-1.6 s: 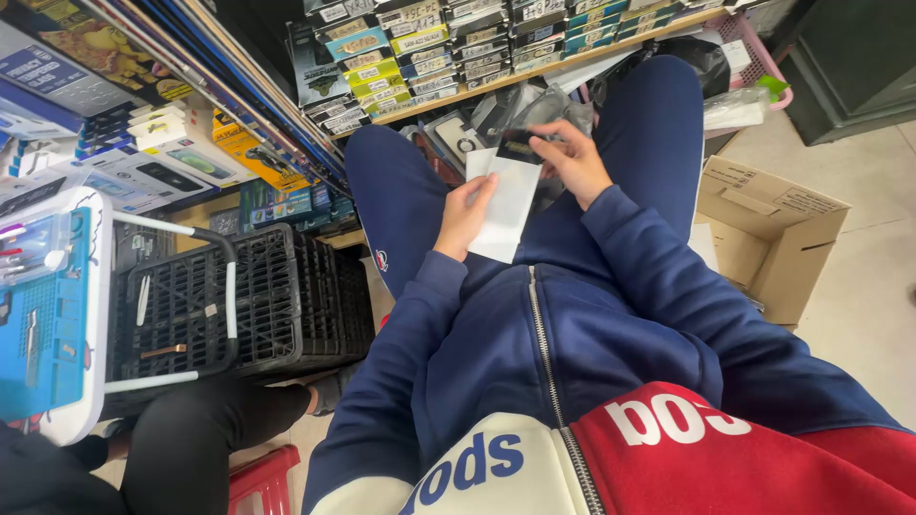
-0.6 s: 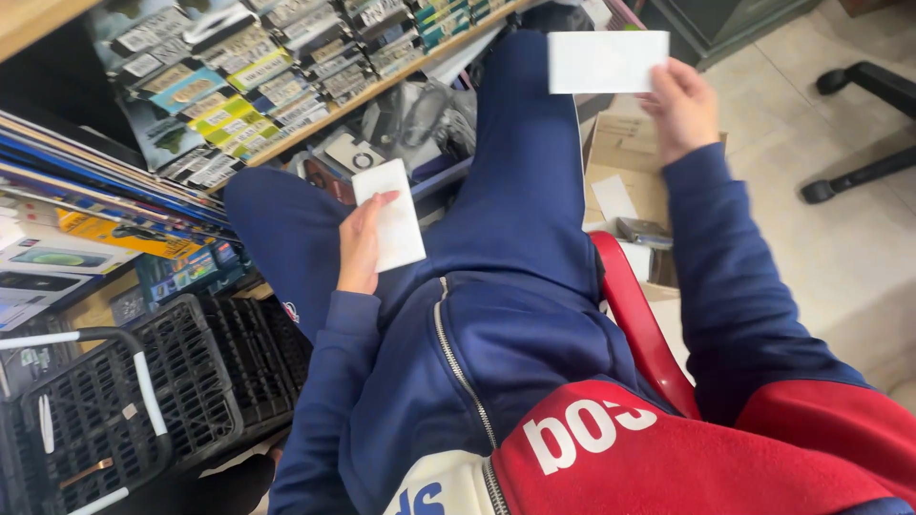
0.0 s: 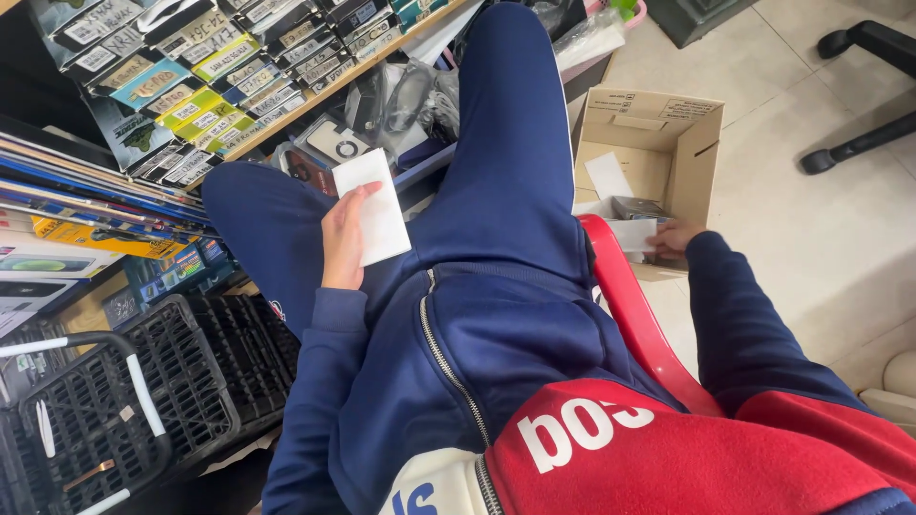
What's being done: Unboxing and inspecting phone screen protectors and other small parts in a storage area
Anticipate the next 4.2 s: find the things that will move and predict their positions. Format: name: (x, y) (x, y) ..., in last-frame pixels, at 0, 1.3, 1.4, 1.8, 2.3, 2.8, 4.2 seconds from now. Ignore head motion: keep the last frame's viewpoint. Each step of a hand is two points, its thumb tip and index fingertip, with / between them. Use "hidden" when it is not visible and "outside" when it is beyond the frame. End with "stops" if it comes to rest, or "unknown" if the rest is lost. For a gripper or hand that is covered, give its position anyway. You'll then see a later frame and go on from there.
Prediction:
white paper sleeve: (374, 207) (387, 183) (386, 187) (399, 186) (399, 187) (391, 189) (375, 195)
white screen protector with gold logo: hidden hidden hidden hidden hidden (401, 106) (383, 126)
stack of white sleeved screen protectors: (371, 210) (364, 211) (360, 204) (354, 178) (354, 179) (350, 176) (342, 176)
left hand: (364, 187)/(383, 181) (376, 185)/(357, 169) (378, 183)/(370, 175) (389, 188)/(384, 178) (393, 192)/(392, 199) (382, 185)/(385, 199) (369, 183)/(371, 179)
right hand: (640, 241)/(648, 235) (400, 129)/(397, 121) (396, 123)/(393, 124) (401, 120)/(402, 133) (398, 124)/(401, 127) (385, 113)/(385, 117) (374, 157)/(356, 136)

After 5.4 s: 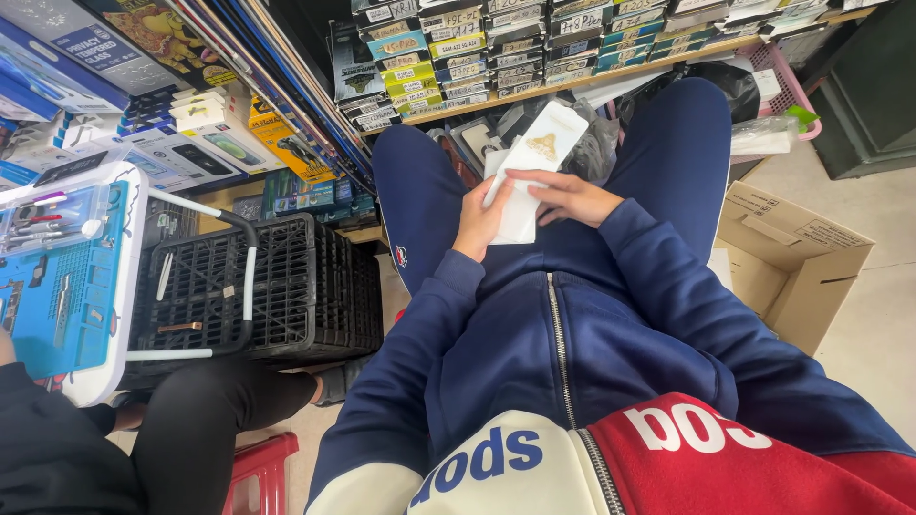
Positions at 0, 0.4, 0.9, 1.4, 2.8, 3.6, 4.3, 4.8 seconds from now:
white screen protector with gold logo: (548, 140) (544, 135) (546, 134) (545, 137) (554, 146) (557, 142) (546, 139) (530, 131)
right hand: (527, 187)/(513, 171) (537, 169)/(526, 153) (551, 153)/(544, 134) (563, 139)/(560, 115) (526, 184)/(518, 161) (550, 148)/(547, 126) (568, 140)/(574, 109) (538, 169)/(525, 170)

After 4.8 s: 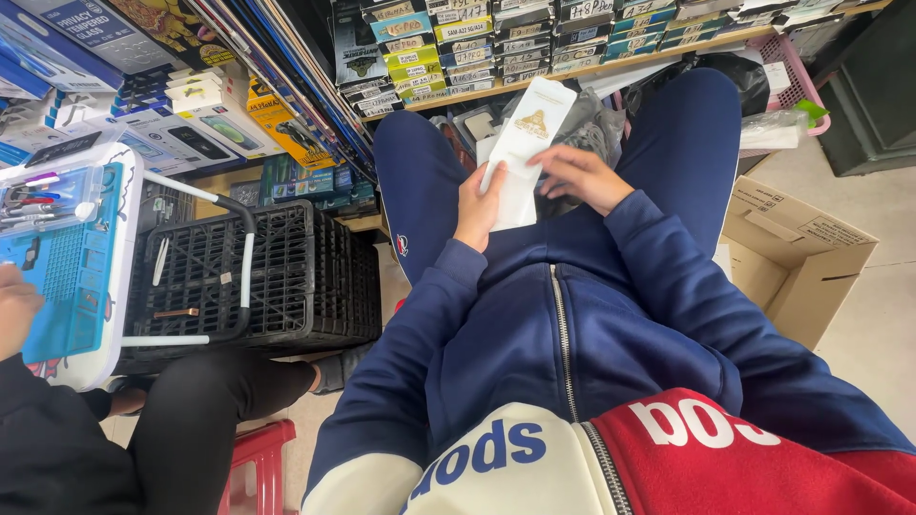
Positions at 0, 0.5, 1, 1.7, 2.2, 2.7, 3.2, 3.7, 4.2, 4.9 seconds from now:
white paper sleeve: (512, 175) (522, 183) (530, 186) (520, 184) (520, 178) (518, 174) (513, 176) (527, 184) stops
white screen protector with gold logo: (537, 120) (557, 132) (569, 135) (556, 131) (552, 129) (548, 122) (538, 122) (564, 136) stops
stack of white sleeved screen protectors: (485, 153) (500, 155) (507, 158) (497, 155) (495, 154) (493, 152) (485, 154) (505, 157) stops
left hand: (513, 159)/(510, 159) (527, 170)/(525, 167) (529, 176)/(528, 172) (523, 170)/(522, 166) (518, 167)/(517, 165) (517, 163)/(515, 162) (514, 159)/(511, 158) (527, 172)/(526, 169) stops
right hand: (544, 160)/(530, 161) (533, 183)/(519, 158) (554, 144)/(554, 117) (529, 182)/(515, 159) (556, 149)/(551, 122) (562, 143)/(548, 137) (536, 179)/(521, 182) (571, 133)/(585, 99) (552, 143)/(550, 118) (555, 142)/(556, 112)

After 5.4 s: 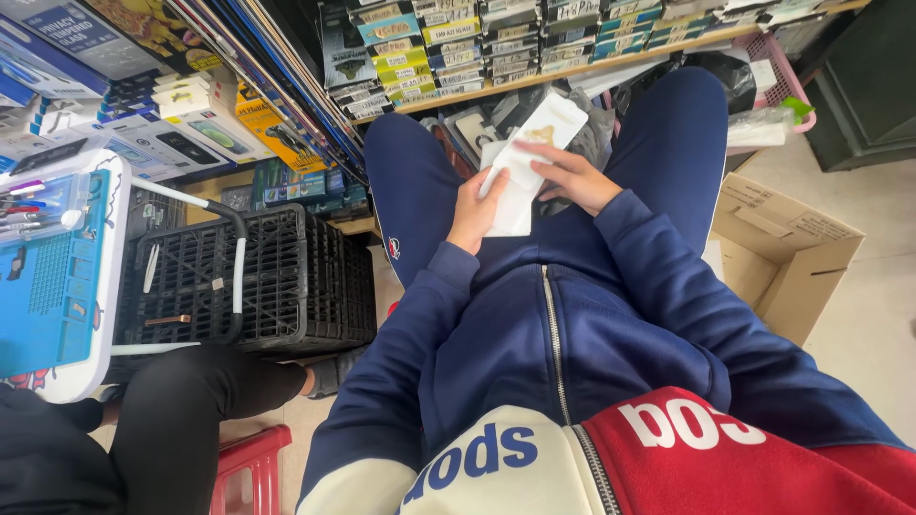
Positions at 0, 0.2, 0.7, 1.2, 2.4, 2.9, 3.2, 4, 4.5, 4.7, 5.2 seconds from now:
white paper sleeve: (512, 185) (515, 183) (514, 180) (528, 186) (522, 204) (522, 207) (523, 203) (659, 116) (744, 302) (715, 317) (704, 329)
white screen protector with gold logo: (548, 130) (550, 130) (546, 123) (563, 121) (576, 111) (549, 137) (538, 141) hidden hidden hidden hidden
stack of white sleeved screen protectors: (490, 156) (491, 155) (488, 153) (503, 160) (498, 162) (499, 161) (497, 162) (514, 203) stops
left hand: (515, 168)/(513, 166) (515, 170)/(512, 167) (505, 169)/(511, 168) (520, 163)/(528, 172) (522, 172)/(524, 183) (527, 176)/(525, 184) (524, 173)/(524, 182) (517, 184)/(530, 185) (519, 191)/(530, 184) (520, 190)/(532, 183) (510, 191)/(526, 182)
right hand: (533, 161)/(523, 138) (551, 144)/(556, 112) (572, 124)/(602, 93) (564, 126)/(556, 125) (586, 112)/(579, 109) (559, 139)/(574, 106) (550, 143)/(548, 131) (708, 112)/(702, 96) (782, 301)/(787, 299) (730, 327)/(737, 324) (727, 288)/(736, 295)

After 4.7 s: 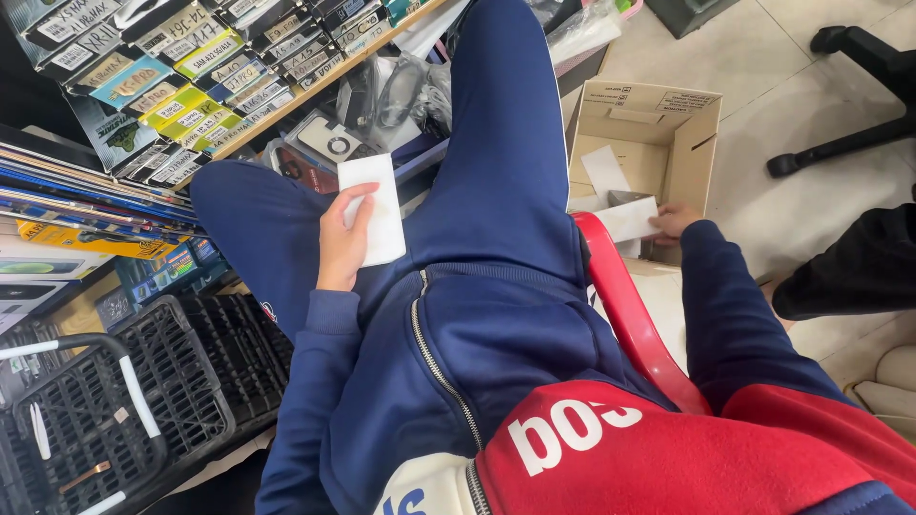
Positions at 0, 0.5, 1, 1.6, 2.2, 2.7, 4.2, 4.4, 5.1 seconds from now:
white paper sleeve: (374, 210) (370, 210) (367, 198) (378, 180) (386, 184) (382, 189) (367, 202) stops
white screen protector with gold logo: hidden hidden hidden hidden hidden (395, 106) (369, 132) (374, 123) (379, 121)
stack of white sleeved screen protectors: (371, 213) (367, 213) (365, 202) (344, 180) (343, 172) (344, 175) (329, 179) stops
left hand: (368, 198)/(378, 184) (360, 202)/(372, 185) (360, 190)/(348, 166) (370, 183)/(361, 176) (377, 188)/(378, 197) (374, 187)/(375, 206) (361, 187)/(365, 183) stops
right hand: (644, 223)/(649, 216) (626, 190)/(638, 192) (377, 114)/(384, 104) (391, 122)/(388, 117) (386, 131)/(389, 135) (387, 103)/(391, 110) (357, 201)/(340, 184) (371, 135)/(364, 98) (374, 144)/(369, 106)

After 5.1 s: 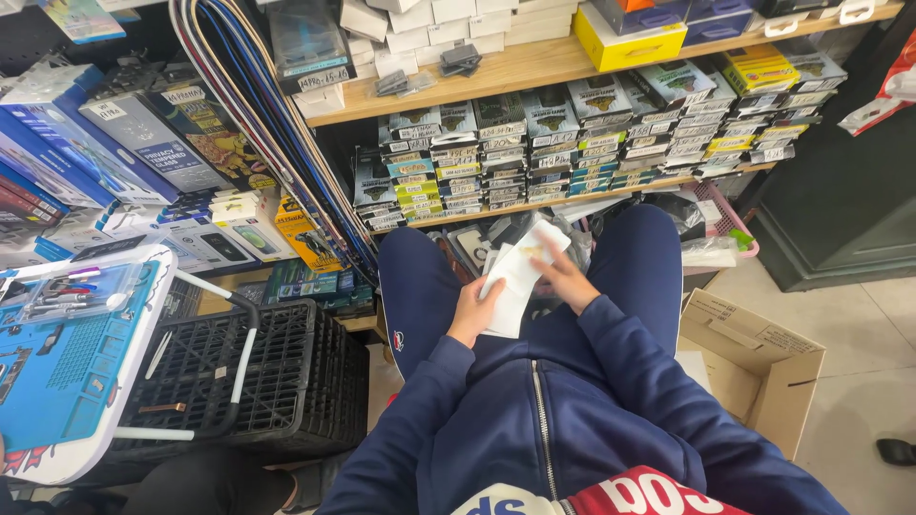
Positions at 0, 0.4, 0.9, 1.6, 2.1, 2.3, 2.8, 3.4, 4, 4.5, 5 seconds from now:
white screen protector with gold logo: (541, 246) (538, 245) (535, 245) (533, 243) (533, 242) (533, 242) (530, 242) (530, 242) (518, 236) (537, 244) (546, 249)
right hand: (531, 259)/(536, 235) (535, 256)/(543, 230) (528, 256)/(530, 237) (530, 260)/(531, 239) (531, 258)/(538, 232) (512, 287)/(499, 272) (515, 284)/(504, 265) (525, 266)/(519, 248) (517, 289)/(504, 285) (537, 254)/(552, 225) (537, 251)/(540, 226)

